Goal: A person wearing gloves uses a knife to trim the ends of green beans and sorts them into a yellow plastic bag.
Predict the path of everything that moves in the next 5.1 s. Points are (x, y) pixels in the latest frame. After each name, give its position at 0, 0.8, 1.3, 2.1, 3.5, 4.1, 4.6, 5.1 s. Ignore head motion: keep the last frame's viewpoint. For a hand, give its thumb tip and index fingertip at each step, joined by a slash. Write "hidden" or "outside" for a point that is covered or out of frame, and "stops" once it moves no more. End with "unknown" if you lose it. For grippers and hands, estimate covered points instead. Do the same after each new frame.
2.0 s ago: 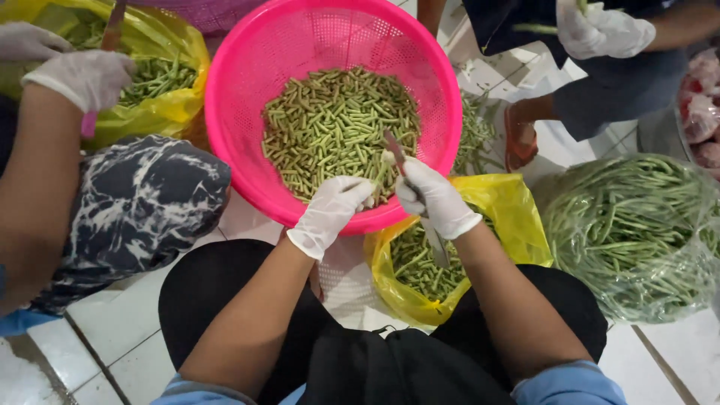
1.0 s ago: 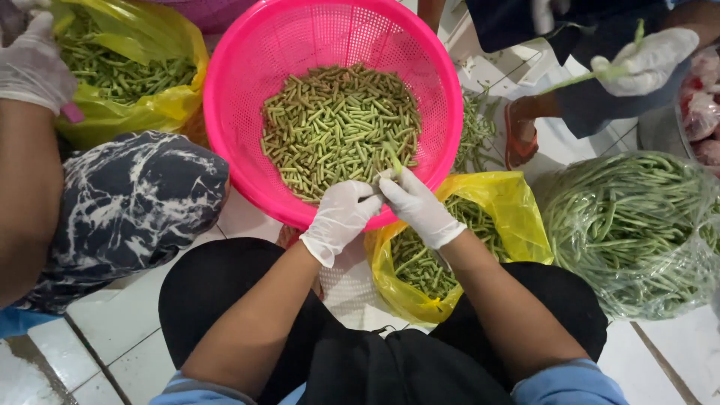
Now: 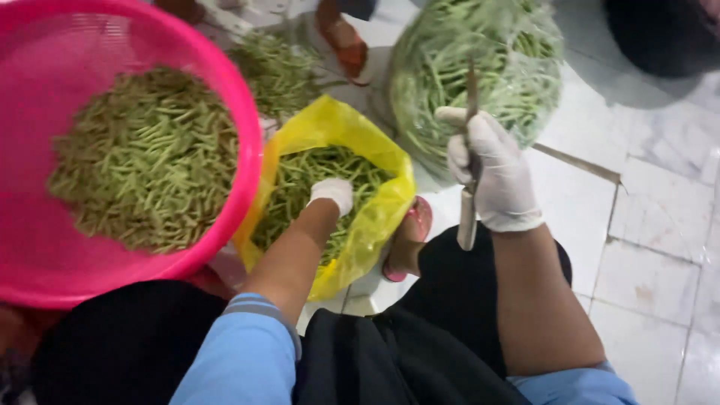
kitchen knife with pale handle: (470, 163) (373, 225) (325, 238) (301, 232) (336, 240) (261, 243) (206, 234) (168, 256)
green bean: hidden (285, 173) (252, 208) (210, 223) (290, 216) (184, 208) (144, 217) (108, 233)
left hand: (347, 203)/(344, 204) (226, 189)/(231, 166) (243, 222)/(217, 190) (205, 219)/(200, 207) (251, 225)/(254, 215) (174, 217)/(168, 211) (125, 238)/(117, 232) (125, 229)/(113, 219)
right hand: (477, 117)/(448, 111) (370, 162)/(329, 179) (287, 210)/(268, 190) (262, 186)/(254, 201) (327, 191)/(301, 222) (229, 216)/(224, 205) (169, 204)/(162, 204) (119, 237)/(118, 226)

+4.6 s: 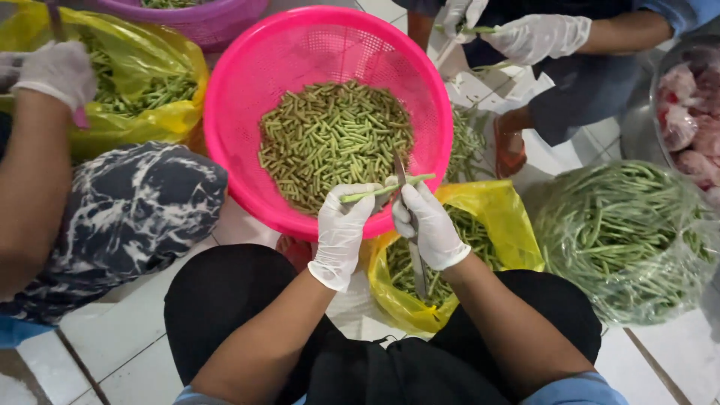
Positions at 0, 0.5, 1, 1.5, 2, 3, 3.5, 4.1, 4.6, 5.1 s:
kitchen knife with pale handle: (409, 225) (391, 224) (401, 230) (546, 237) (663, 309) (558, 311) (527, 299) (510, 311) (481, 271) (415, 227)
green bean: (387, 188) (361, 183) (388, 180) hidden hidden hidden hidden hidden hidden hidden
green bean: hidden hidden hidden hidden hidden (513, 261) (495, 259) (423, 186) (438, 220) (387, 188)
left hand: (374, 194)/(370, 187) (369, 187)/(362, 176) (379, 198)/(372, 188) (394, 180)/(385, 156) (468, 260)/(466, 262) (491, 273)/(486, 259) (481, 243)/(475, 251) (422, 178)/(428, 160) (429, 232)/(428, 215) (373, 211)/(370, 199)
right hand: (405, 190)/(394, 186) (381, 192)/(369, 183) (380, 184)/(379, 188) (564, 192)/(528, 193) (709, 274)/(657, 257) (557, 273)/(545, 246) (523, 259)/(515, 260) (499, 248)/(491, 253) (474, 241)/(460, 210) (387, 188)/(383, 176)

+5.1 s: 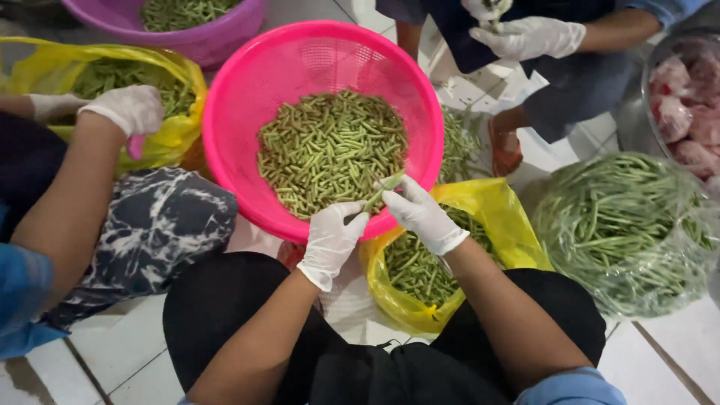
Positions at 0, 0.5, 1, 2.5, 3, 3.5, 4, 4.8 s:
kitchen knife with pale handle: (412, 225) (391, 216) (385, 210) (355, 203) (383, 220) (467, 220) (480, 302) (695, 337)
green bean: (384, 189) (357, 184) (363, 182) (357, 190) (354, 195) hidden hidden hidden
left hand: (371, 212)/(367, 200) (358, 194)/(355, 187) (354, 200)/(351, 192) (356, 203)/(351, 196) (362, 200)/(358, 193) (418, 237)/(412, 223) (467, 277)/(472, 269) (468, 245)/(469, 246)
right hand: (383, 188)/(379, 178) (367, 183)/(360, 164) (354, 193)/(349, 174) (349, 204)/(351, 193) (351, 181)/(356, 197) (453, 178)/(434, 179) (469, 305)/(474, 299) outside

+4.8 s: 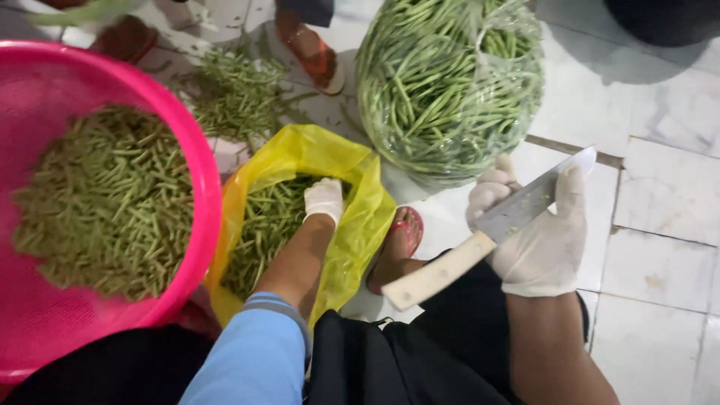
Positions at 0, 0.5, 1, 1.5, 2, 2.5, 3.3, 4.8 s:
kitchen knife with pale handle: (493, 228) (513, 226) (475, 186) (413, 250) (331, 321) (274, 289) (308, 254) (111, 331)
green bean: hidden hidden hidden hidden (270, 274) (188, 302) (78, 353) (70, 317)
left hand: (329, 193)/(334, 191) (332, 216)/(336, 209) (353, 214)/(347, 207) (279, 263)/(287, 245) (259, 279)/(252, 276) (205, 285)/(215, 300) (29, 335)/(33, 299) (85, 317)/(102, 299)
right hand: (580, 163)/(505, 162) (609, 165)/(555, 142) (530, 132)/(481, 127) (482, 189)/(384, 189) (285, 288)/(273, 253) (252, 254)/(243, 268) (265, 212)/(270, 211) (55, 335)/(52, 315)

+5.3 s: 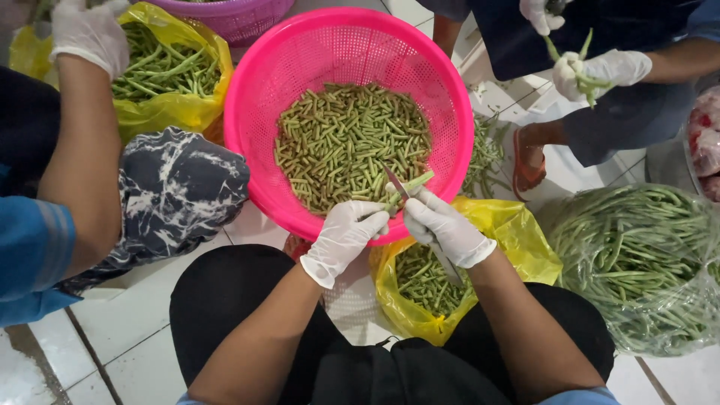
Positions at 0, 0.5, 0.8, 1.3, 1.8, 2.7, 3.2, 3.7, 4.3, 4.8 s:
kitchen knife with pale handle: (424, 226) (424, 224) (425, 215) (395, 226) (398, 214) (686, 271) outside (716, 331) (557, 327) (568, 331)
green bean: (405, 189) (406, 193) (409, 190) (389, 205) hidden hidden hidden hidden hidden hidden
green bean: hidden hidden hidden hidden hidden hidden hidden hidden (522, 289) (538, 301)
left hand: (391, 216)/(391, 211) (393, 218)/(388, 209) (390, 216)/(389, 212) (388, 219)/(387, 216) (380, 214)/(380, 212) (439, 261)/(439, 247) (459, 229)/(458, 216) (484, 261)/(481, 253) (515, 303)/(512, 285) (525, 303)/(529, 295)
right hand: (408, 200)/(395, 191) (411, 197)/(402, 186) (414, 179)/(413, 191) (381, 211)/(378, 205) (397, 184)/(387, 211) (671, 195)/(583, 164) outside/(718, 258) outside/(714, 283) (560, 305)/(549, 269) (580, 308)/(552, 266)

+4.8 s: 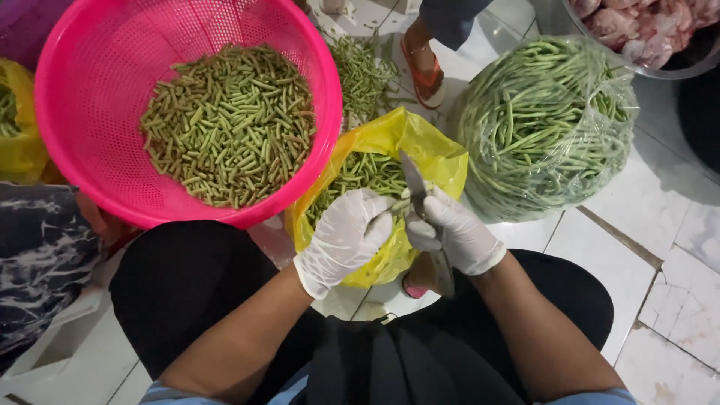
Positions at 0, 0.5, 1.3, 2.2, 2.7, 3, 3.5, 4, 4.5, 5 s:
kitchen knife with pale handle: (428, 223) (518, 185) (577, 161) (435, 235) (437, 228) (444, 214) (414, 244) (370, 217) (267, 177) (285, 187)
green bean: hidden hidden hidden (400, 213) (405, 216) (374, 216) (365, 204) (304, 174) (237, 166) (247, 153)
left hand: (390, 213)/(396, 203) (342, 231)/(349, 203) (376, 199)/(379, 203) (372, 204)/(372, 217) (406, 218)/(408, 204) (382, 214)/(375, 200) (382, 219)/(371, 200) (303, 189)/(296, 179) (249, 174)/(246, 167) (246, 181)/(252, 175)
right hand: (426, 196)/(399, 166) (548, 139)/(518, 167) (618, 132)/(557, 126) (433, 207)/(407, 189) (443, 186)/(411, 212) (437, 159)/(422, 169) (373, 206)/(357, 188) (318, 180)/(312, 171) (238, 154)/(234, 154) (244, 166)/(240, 159)

